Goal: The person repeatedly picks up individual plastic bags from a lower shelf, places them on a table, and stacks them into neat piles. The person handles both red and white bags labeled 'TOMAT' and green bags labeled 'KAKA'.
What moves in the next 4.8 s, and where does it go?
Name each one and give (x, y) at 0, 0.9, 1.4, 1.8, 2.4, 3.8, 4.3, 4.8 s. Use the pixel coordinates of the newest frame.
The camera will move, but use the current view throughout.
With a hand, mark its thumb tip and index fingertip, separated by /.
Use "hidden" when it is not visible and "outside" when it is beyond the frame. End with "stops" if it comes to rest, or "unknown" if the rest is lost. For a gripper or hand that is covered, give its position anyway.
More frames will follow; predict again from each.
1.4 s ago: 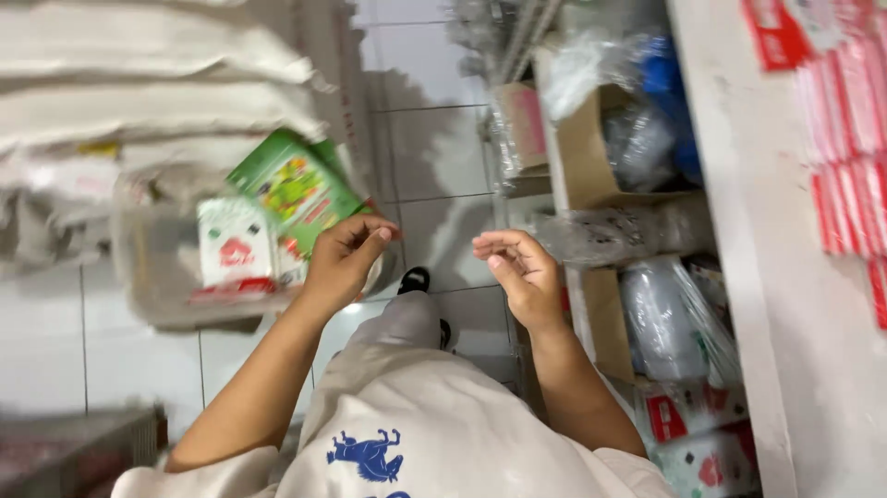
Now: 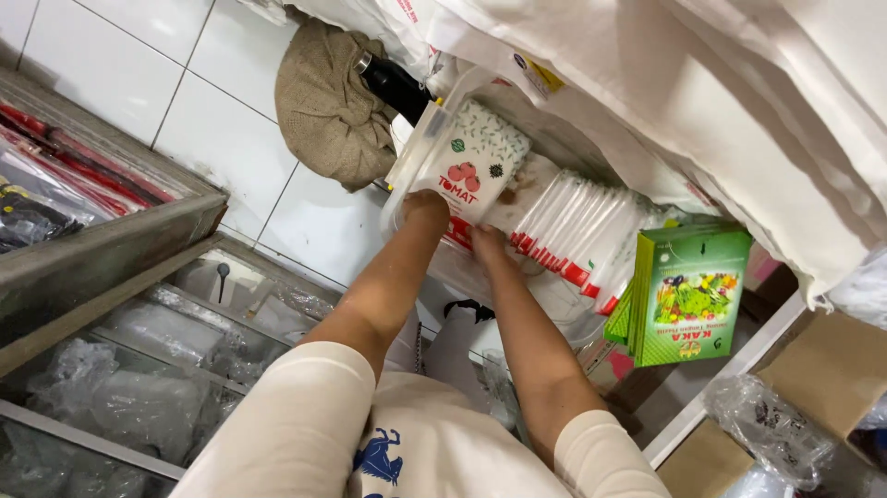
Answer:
red and white TOMAT bag pack: (468, 177) (532, 325) (786, 477) outside outside outside outside outside
left hand: (438, 219)/(429, 203) (467, 236)/(519, 267) (746, 416)/(768, 416) outside outside/(841, 487) outside outside outside
right hand: (467, 225)/(467, 224) (549, 367)/(541, 322) (699, 461)/(671, 426) outside outside outside outside outside

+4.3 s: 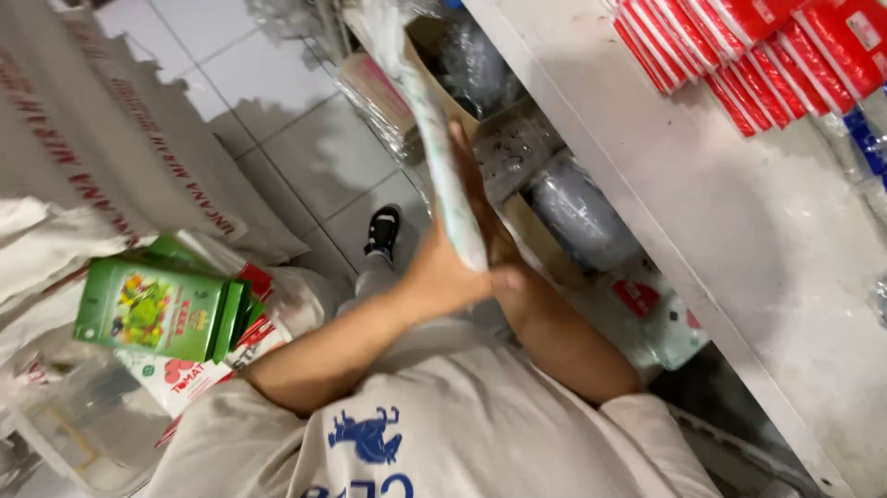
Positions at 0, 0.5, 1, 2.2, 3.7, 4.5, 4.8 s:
red and white TOMAT bag pack: (441, 159) outside outside outside outside hidden hidden
red and white TOMAT bag pack: (177, 373) (177, 373) (177, 373) (177, 373) (177, 373) (177, 373) (177, 311)
left hand: (512, 267)/(442, 141) outside outside outside (142, 232)/(152, 217) (178, 351)/(182, 351) (198, 350)/(201, 350)
right hand: (489, 187)/(471, 109) (465, 127)/(448, 98) outside outside (336, 205)/(313, 195) (202, 326)/(204, 328) (209, 324)/(222, 325)

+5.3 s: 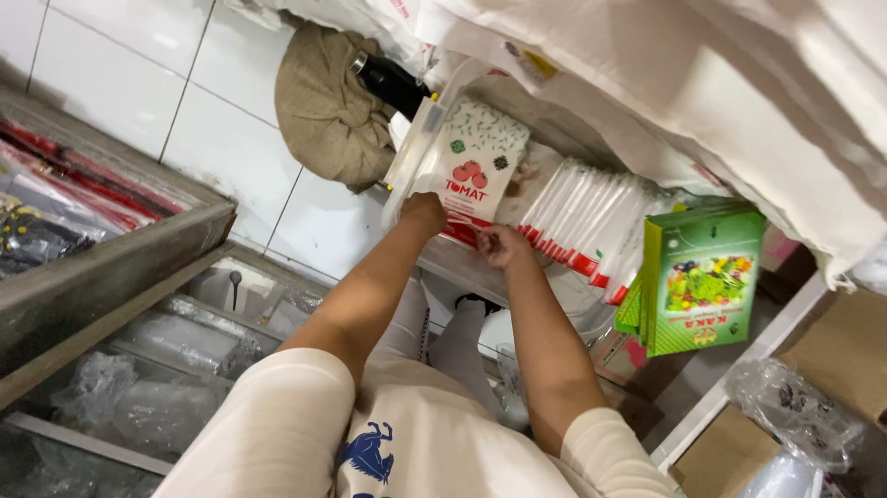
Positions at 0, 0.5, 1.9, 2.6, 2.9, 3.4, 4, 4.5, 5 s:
red and white TOMAT bag pack: (471, 172) (494, 277) (851, 474) outside outside outside outside outside outside
left hand: (443, 213)/(433, 212) (448, 182)/(495, 194) outside outside outside outside outside outside outside
right hand: (479, 221)/(479, 225) (536, 329)/(522, 309) outside outside outside outside outside outside outside

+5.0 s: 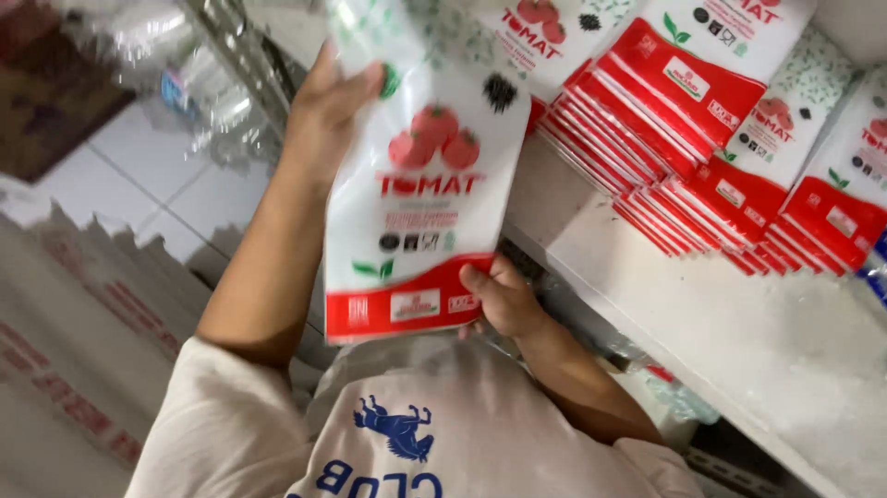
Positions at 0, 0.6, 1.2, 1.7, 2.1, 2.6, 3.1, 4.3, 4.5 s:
red and white TOMAT bag pack: (423, 173) (482, 77) (458, 75) (425, 78) stops
left hand: (373, 71)/(374, 22) (470, 12)/outside (443, 4)/outside (262, 318)/(268, 291) (331, 385)/(342, 360) (316, 436)/(335, 429) outside outside outside
right hand: (466, 268)/(447, 258) (492, 174)/(481, 173) (477, 204)/(455, 185) (424, 305)/(393, 301) (444, 357)/(417, 348) (400, 402)/(382, 406) (249, 494)/(245, 497) (231, 457)/(233, 457) (199, 489)/(197, 485)

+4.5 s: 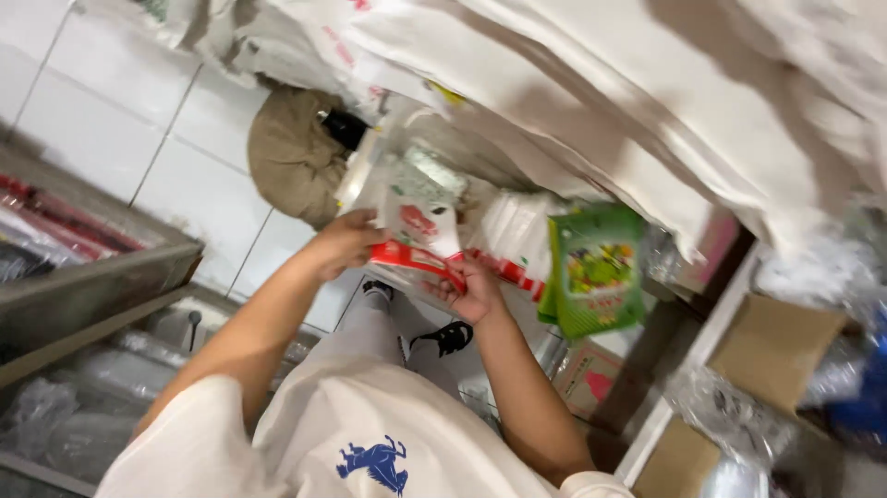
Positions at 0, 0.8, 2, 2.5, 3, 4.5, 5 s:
red and white TOMAT bag pack: (420, 221) outside outside outside outside outside outside
left hand: (383, 234)/(380, 212) (649, 333)/(681, 302) (693, 392)/(707, 346) outside outside outside outside
right hand: (450, 261)/(447, 254) (547, 467)/(581, 435) (599, 434)/(692, 387) outside outside outside outside

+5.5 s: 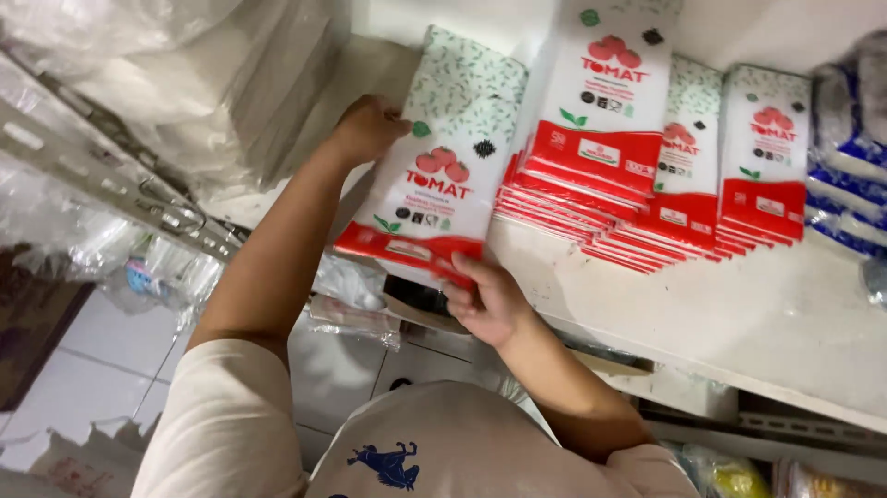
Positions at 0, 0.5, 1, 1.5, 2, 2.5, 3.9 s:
red and white TOMAT bag pack: (437, 180) (438, 149) (422, 154) (351, 132) (351, 132) hidden hidden
left hand: (403, 122)/(395, 119) (430, 97)/(419, 67) (426, 85)/(410, 57) (264, 237)/(289, 191) (245, 485)/(240, 442) outside outside
right hand: (460, 258)/(444, 254) (472, 244)/(459, 227) (453, 277)/(439, 247) (433, 312)/(399, 302) (387, 393)/(358, 383) (326, 487)/(307, 493) outside

